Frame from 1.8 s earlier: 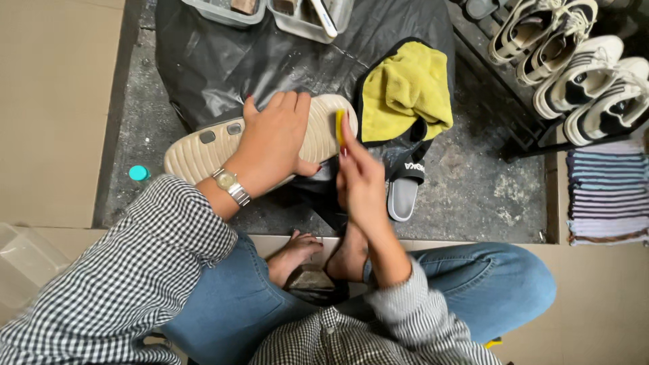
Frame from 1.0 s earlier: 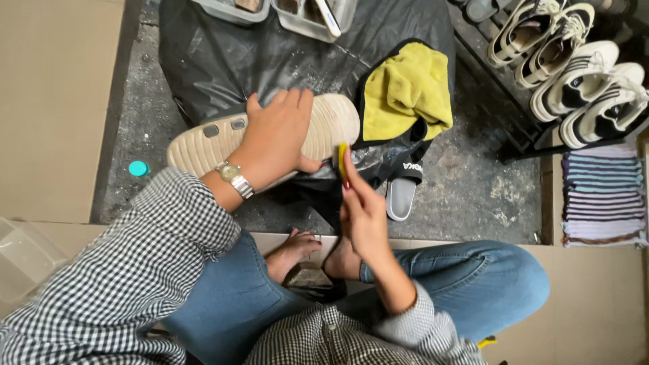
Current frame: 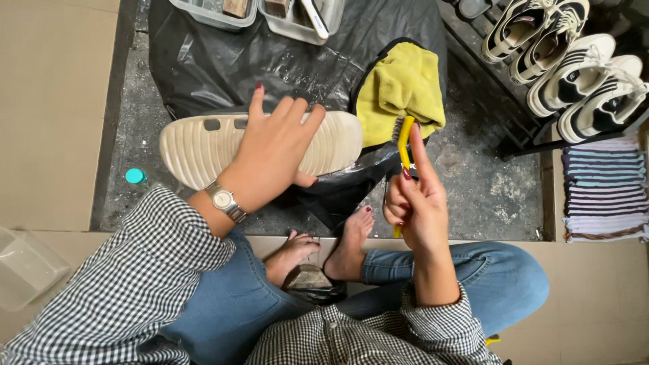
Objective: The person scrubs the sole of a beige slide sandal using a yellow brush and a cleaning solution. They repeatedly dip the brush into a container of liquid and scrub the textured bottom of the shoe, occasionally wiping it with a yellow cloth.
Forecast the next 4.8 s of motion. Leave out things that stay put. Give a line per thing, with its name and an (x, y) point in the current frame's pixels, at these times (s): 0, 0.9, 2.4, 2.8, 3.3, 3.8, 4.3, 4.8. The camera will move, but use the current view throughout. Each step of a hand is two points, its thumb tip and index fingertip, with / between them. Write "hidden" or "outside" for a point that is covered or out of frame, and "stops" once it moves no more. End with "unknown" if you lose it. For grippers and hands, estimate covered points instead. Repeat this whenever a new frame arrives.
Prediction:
yellow brush: (406, 164) (335, 122) (342, 148) (344, 150) (347, 165) (343, 159) (342, 153) (341, 145)
left hand: (305, 183)/(316, 110) (304, 189)/(310, 118) stops
right hand: (404, 173)/(418, 130) (343, 153)/(329, 110) (355, 175)/(336, 139) (358, 177)/(342, 145) (363, 195)/(348, 161) (355, 184)/(339, 149) (354, 185)/(339, 148) (355, 170)/(338, 139)

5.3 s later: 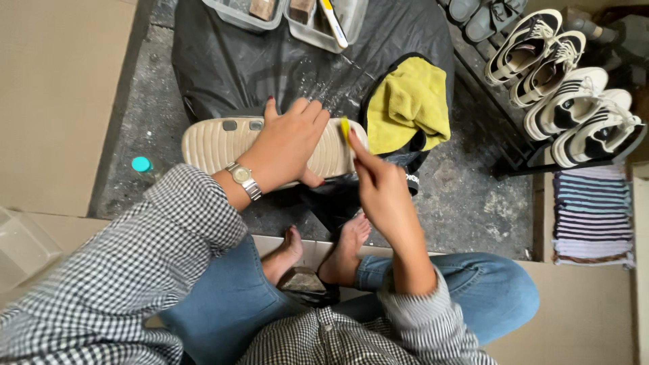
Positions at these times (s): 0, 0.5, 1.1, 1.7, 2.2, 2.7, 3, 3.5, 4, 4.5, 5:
beige-soled slide sandal: (274, 150) (273, 149) (276, 151) (273, 151) (275, 152) (273, 153) (274, 153) (274, 152) (279, 148) (281, 141) (297, 153)
yellow brush: (349, 142) (348, 136) (345, 123) (351, 146) (356, 148) (357, 152) (349, 125) (406, 185) (410, 94) (481, 113) (398, 119)
yellow cloth with black trim: (408, 103) (408, 103) (408, 103) (408, 103) (408, 103) (408, 103) (408, 103) (408, 103) (407, 100) (405, 127) (372, 132)
left hand: (314, 186)/(321, 123) (313, 185)/(318, 122) (314, 184)/(319, 121) (312, 186)/(318, 122) (313, 186)/(317, 122) (312, 187)/(317, 123) (312, 186)/(317, 126) (311, 190)/(317, 123) (320, 189)/(318, 120) (326, 178)/(319, 101) (343, 195)/(347, 113)
right hand: (361, 167)/(348, 135) (357, 159)/(346, 127) (355, 143)/(340, 110) (362, 169)/(347, 133) (364, 168)/(350, 133) (368, 174)/(354, 139) (359, 148)/(347, 113) (410, 195)/(408, 164) (401, 107)/(415, 73) (446, 126)/(452, 104) (391, 107)/(398, 99)

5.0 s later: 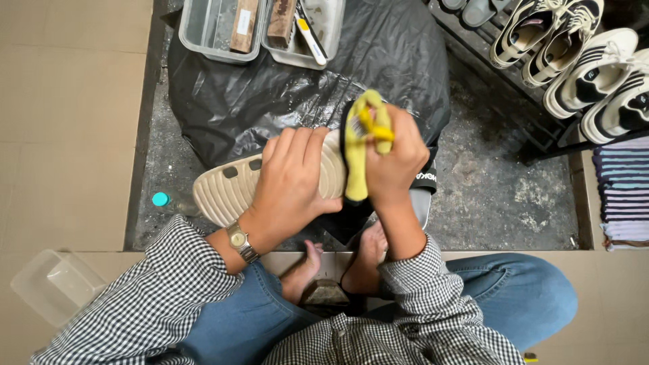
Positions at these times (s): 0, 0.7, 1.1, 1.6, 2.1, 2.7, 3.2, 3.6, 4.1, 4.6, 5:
beige-soled slide sandal: (284, 176) (278, 168) (280, 166) (280, 229) (166, 232) (157, 221) (180, 211) (141, 156) (192, 135) (253, 136) (251, 134)
yellow brush: (377, 130) (372, 157) (403, 103) (350, 82) (298, 107) (326, 202) (302, 185) (297, 110) (289, 196) (332, 213) (507, 111)
yellow cloth with black trim: (358, 144) (364, 125) (381, 111) (339, 95) (349, 94) (332, 151) (336, 139) (315, 152) (324, 156) (332, 144) (426, 117)
left hand: (338, 211)/(326, 132) (339, 195)/(314, 123) (331, 199)/(315, 128) (305, 283)/(323, 195) (216, 278)/(138, 193) (215, 259)/(121, 182) (232, 254)/(144, 169) (224, 197)/(95, 105) (270, 177)/(209, 63) (311, 98)/(305, 77) (294, 169)/(287, 83)
right hand: (365, 120)/(376, 109) (361, 159)/(364, 111) (378, 103)/(380, 114) (335, 87)/(336, 61) (295, 113)/(290, 77) (332, 196)/(296, 188) (309, 189)/(287, 160) (291, 119)/(282, 115) (300, 194)/(265, 183) (320, 178)/(315, 160) (458, 87)/(468, 68)

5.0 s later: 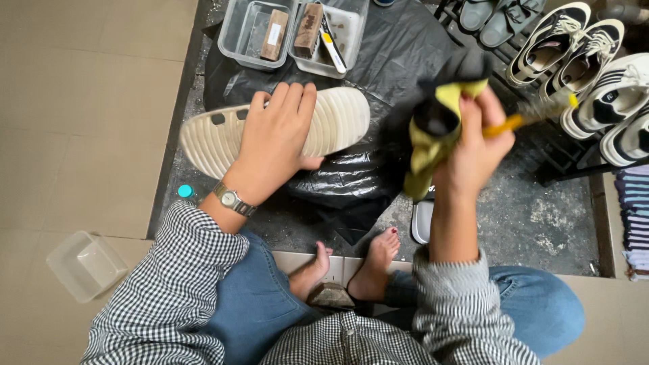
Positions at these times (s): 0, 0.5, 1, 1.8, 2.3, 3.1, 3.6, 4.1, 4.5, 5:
beige-soled slide sandal: (274, 132) (289, 145) stops
yellow brush: (512, 123) (429, 108) (404, 81) (355, 33) (358, 30) (373, 34) (373, 38) (371, 40) (371, 44) (365, 30)
yellow cloth with black trim: (436, 127) (408, 93) stops
left hand: (309, 167)/(309, 88) (328, 176)/(327, 104) (296, 192)/(304, 106) stops
right hand: (466, 98)/(476, 81) (425, 129)/(427, 95) (408, 98)/(408, 80) (365, 44)/(353, 31) (369, 39)/(358, 26) (385, 46)/(381, 25) (387, 57)/(378, 43) (385, 58)/(377, 52) (386, 63)/(377, 63) (381, 45)/(373, 45)

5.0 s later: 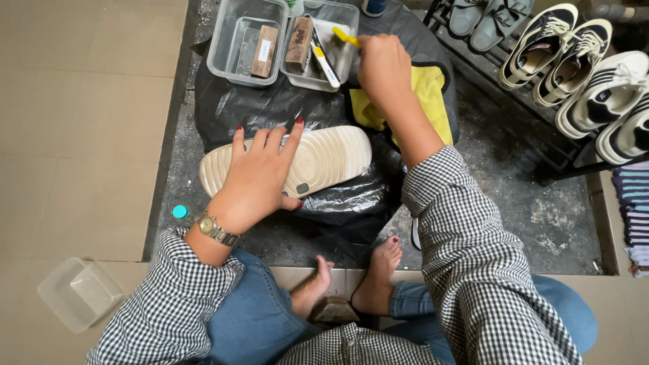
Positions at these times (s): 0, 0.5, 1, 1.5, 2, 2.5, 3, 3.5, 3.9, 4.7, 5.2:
yellow brush: (356, 43) (356, 37) (365, 61) (377, 75) (371, 66) (376, 177) (349, 156) (348, 158) (348, 152) (352, 163) (351, 161)
left hand: (297, 208)/(299, 122) (297, 208)/(298, 123) (298, 208)/(299, 123) (309, 205)/(301, 127) (313, 204)/(300, 130) (321, 206)/(312, 132) (315, 205)/(311, 140) stops
right hand: (373, 57)/(365, 57) (371, 48)/(360, 49) (380, 77)/(372, 65) (385, 94)/(380, 80) (381, 82)/(373, 68) (381, 198)/(376, 165) (371, 182)/(349, 154) (369, 194)/(349, 163) (365, 184)/(346, 152) (372, 193)/(352, 162) (370, 191)/(351, 162)

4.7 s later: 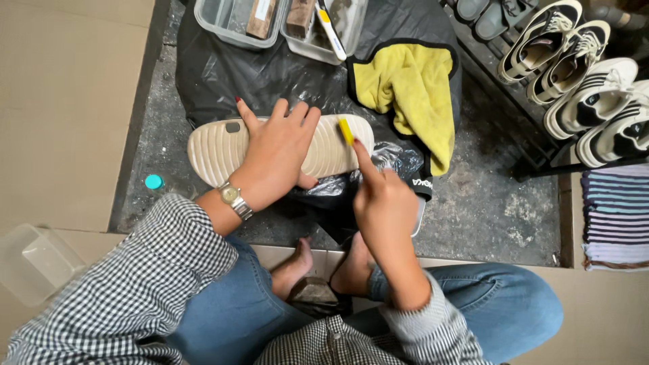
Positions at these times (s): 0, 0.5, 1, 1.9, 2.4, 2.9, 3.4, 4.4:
yellow brush: (353, 144) (352, 142) (344, 126) (341, 121) (339, 121) (339, 121) (344, 130) (350, 143)
right hand: (370, 178)/(353, 143) (368, 176)/(352, 143) (363, 160)/(343, 126) (361, 153)/(341, 120) (362, 153)/(341, 120) (359, 155)/(340, 122) (364, 166)/(345, 132) (369, 180)/(350, 143)

